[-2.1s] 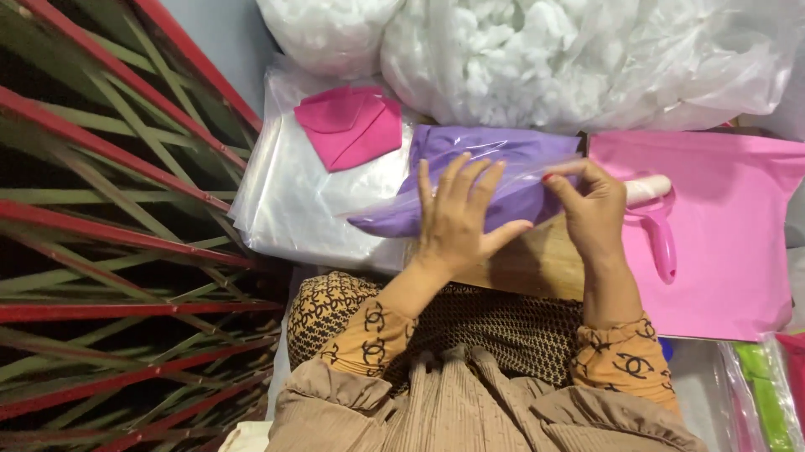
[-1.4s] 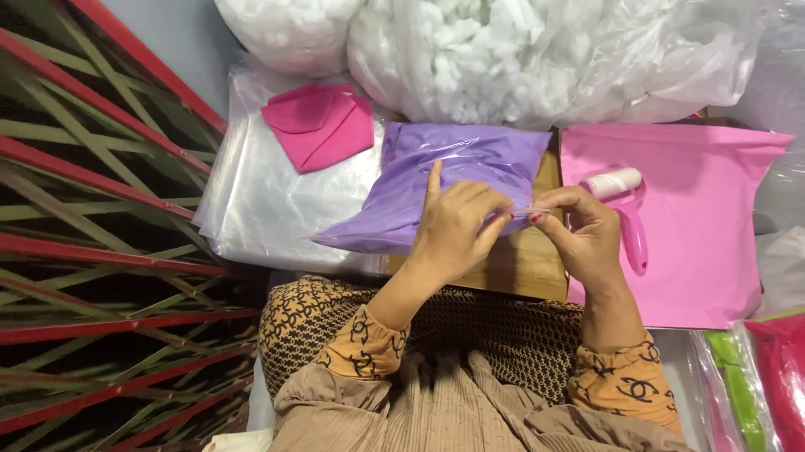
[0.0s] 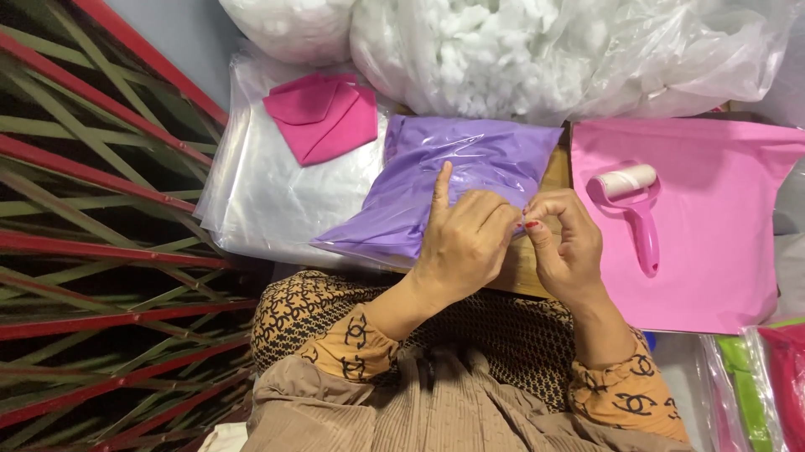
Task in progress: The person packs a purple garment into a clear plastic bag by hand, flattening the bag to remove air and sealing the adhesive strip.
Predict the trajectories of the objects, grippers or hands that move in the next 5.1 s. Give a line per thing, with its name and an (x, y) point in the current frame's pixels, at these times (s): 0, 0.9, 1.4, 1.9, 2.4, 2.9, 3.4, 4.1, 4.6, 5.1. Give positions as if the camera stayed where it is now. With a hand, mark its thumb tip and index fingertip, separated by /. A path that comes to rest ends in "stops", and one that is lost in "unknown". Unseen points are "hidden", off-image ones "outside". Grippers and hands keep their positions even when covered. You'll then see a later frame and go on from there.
purple garment in clear plastic bag: (445, 186) (449, 185) (454, 183) (457, 185) (459, 183) (462, 185) stops
left hand: (516, 218)/(515, 218) (518, 221)/(513, 222) (515, 220)/(509, 222) (513, 217)/(508, 217) (515, 213)/(506, 223) (497, 208)/(495, 231) (509, 224)/(505, 219) (502, 222)/(496, 228) (499, 223)/(492, 224) (496, 217)/(489, 225)
right hand: (530, 217)/(529, 219) (534, 216)/(542, 215) (530, 221)/(543, 213) (536, 218)/(552, 205) (535, 220)/(544, 216) (538, 220)/(547, 221) (541, 217)/(548, 221) (529, 219)/(541, 227) stops

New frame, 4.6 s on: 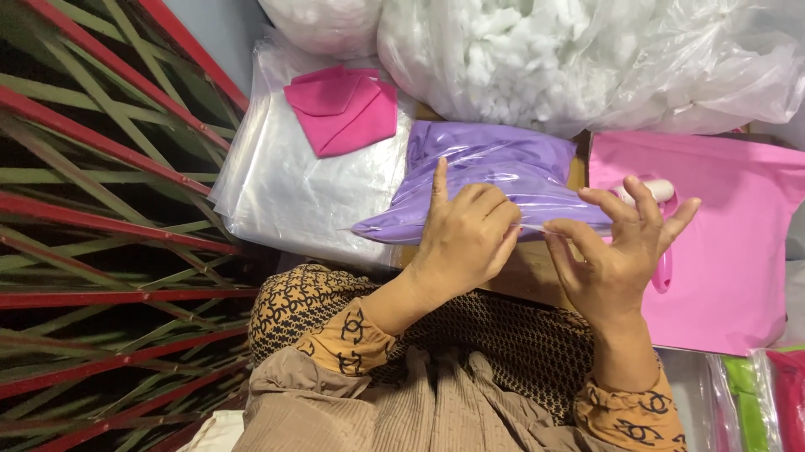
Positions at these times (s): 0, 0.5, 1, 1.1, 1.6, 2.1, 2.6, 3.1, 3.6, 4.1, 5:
purple garment in clear plastic bag: (485, 182) (487, 182) (492, 183) (493, 183) (496, 184) (500, 185) (508, 187) (510, 189) (513, 189) (517, 188) (525, 188)

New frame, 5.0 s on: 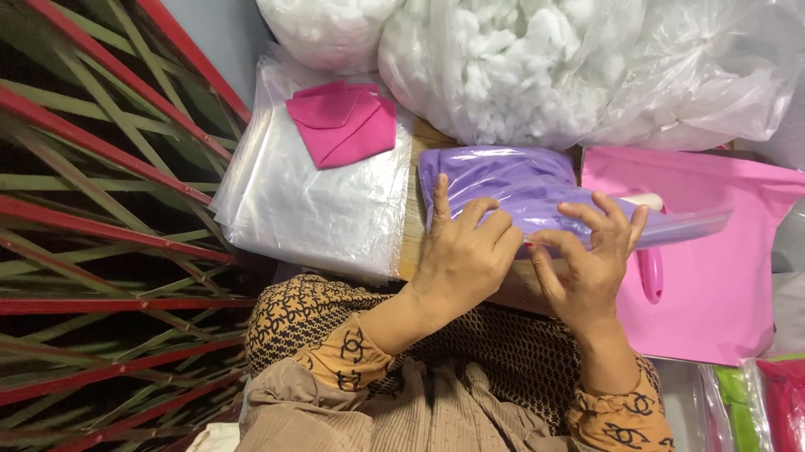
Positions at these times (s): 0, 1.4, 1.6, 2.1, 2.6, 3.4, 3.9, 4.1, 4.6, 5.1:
purple garment in clear plastic bag: (522, 201) (535, 201) (539, 201) (538, 201) (539, 202) (544, 204) (541, 202) stops
left hand: (511, 233)/(506, 242) (513, 249)/(526, 224) (506, 243)/(519, 228) (504, 238)/(520, 225) (505, 235)/(527, 223) (510, 248)/(542, 221) (515, 253)/(550, 226) (509, 250)/(543, 220) stops
right hand: (533, 238)/(540, 238) (554, 238)/(563, 239) (563, 237)/(567, 239) (560, 237)/(563, 240) (553, 241)/(558, 244) (533, 251)/(539, 248) (529, 253)/(533, 255) (534, 250)/(540, 247) (528, 252)/(537, 254) (523, 253)/(532, 252)

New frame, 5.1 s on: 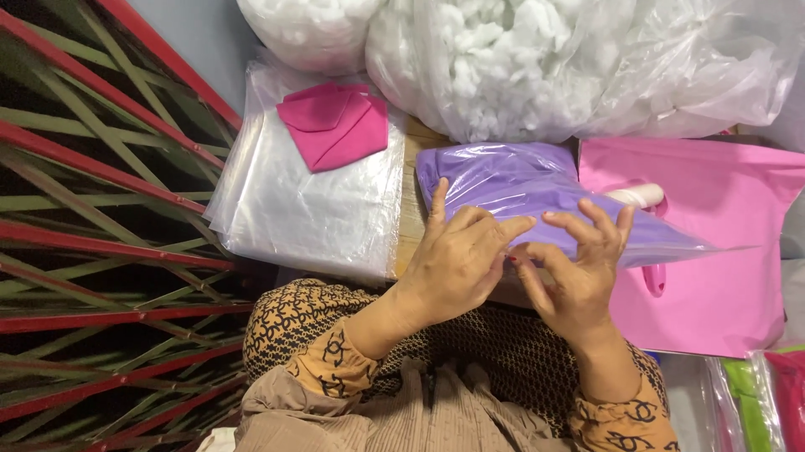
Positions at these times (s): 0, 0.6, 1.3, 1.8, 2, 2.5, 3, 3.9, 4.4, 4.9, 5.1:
left hand: (497, 254)/(534, 216) (490, 241)/(521, 208) (511, 245)/(507, 239) (521, 255)/(519, 250) (519, 257)/(518, 253) (521, 265)/(521, 251) (516, 257)/(518, 247) (514, 251)/(515, 243) (516, 258)/(521, 249) (513, 246)/(514, 243) (497, 230)/(501, 232)
right hand: (516, 255)/(525, 253) (525, 246)/(535, 250) (539, 243)/(548, 239) (536, 249)/(542, 251) (528, 253)/(539, 249) (529, 254)/(536, 255) (530, 255)/(541, 245) (524, 247)/(533, 237) (522, 251)/(528, 248) (523, 247)/(529, 246) (528, 239)/(534, 238)

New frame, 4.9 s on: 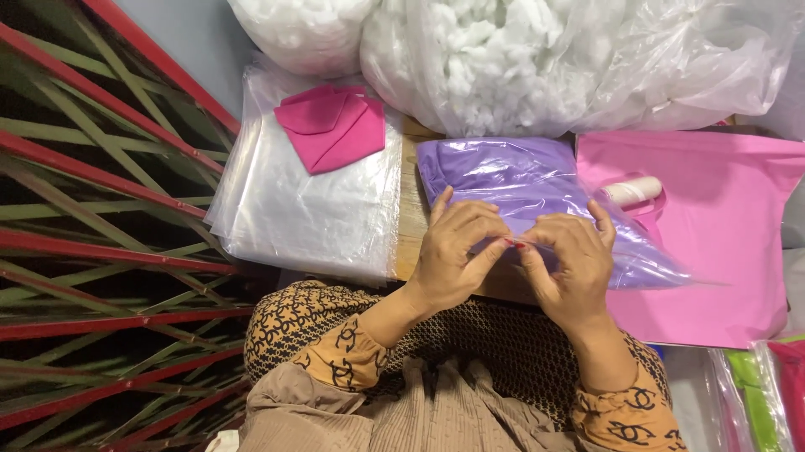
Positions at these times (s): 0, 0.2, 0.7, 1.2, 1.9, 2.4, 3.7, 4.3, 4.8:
purple garment in clear plastic bag: (528, 206) (523, 205) (510, 202) (489, 198) (471, 195) (463, 195) (536, 211) (469, 216) (467, 204)
left hand: (508, 240)/(508, 237) (492, 225)/(496, 227) (471, 217)/(467, 200) (443, 189)/(435, 196) (481, 222)/(477, 233) (444, 200)/(446, 207) (364, 168)/(363, 164) (461, 254)/(453, 215) (459, 253)/(451, 212)
right hand: (518, 242)/(524, 241) (523, 233)/(529, 232) (520, 225)/(525, 221) (542, 215)/(551, 214) (518, 225)/(530, 232) (619, 221)/(627, 224) (575, 229)/(569, 235) (486, 242)/(508, 209) (481, 239)/(504, 204)

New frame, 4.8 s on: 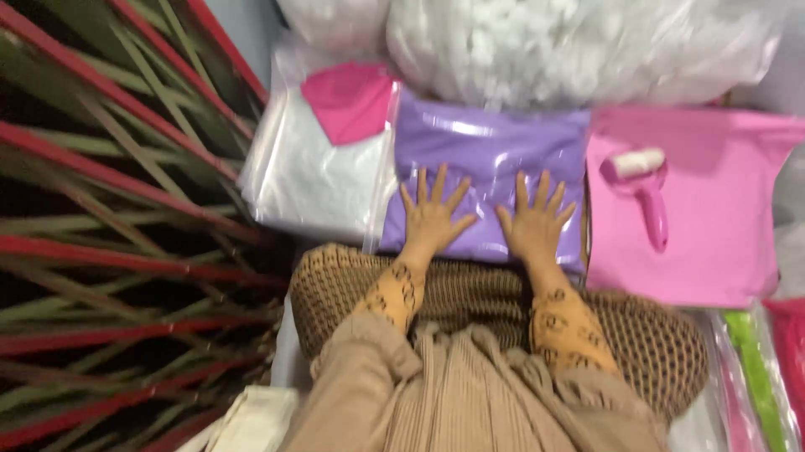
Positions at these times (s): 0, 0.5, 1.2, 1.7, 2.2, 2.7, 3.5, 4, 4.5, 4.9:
purple garment in clear plastic bag: (485, 180) (484, 185) (568, 178) (529, 200) (493, 214) (490, 210) (513, 187) (492, 182) (495, 189) (496, 181)
left hand: (477, 225)/(470, 186) (475, 227)/(467, 190) (498, 210)/(422, 90) (451, 178)/(431, 147) (462, 186)/(433, 150) (490, 184)/(473, 155) (411, 162)/(395, 155) (438, 238)/(425, 257) (473, 205)/(462, 171) (489, 189)/(473, 151)
right hand: (497, 214)/(520, 181) (558, 199)/(580, 194) (666, 189)/(646, 180) (588, 262)/(621, 211) (533, 206)/(575, 175) (501, 178)/(524, 155) (585, 214)/(584, 189) (511, 131)/(534, 92) (492, 210)/(510, 182) (522, 190)/(547, 163)

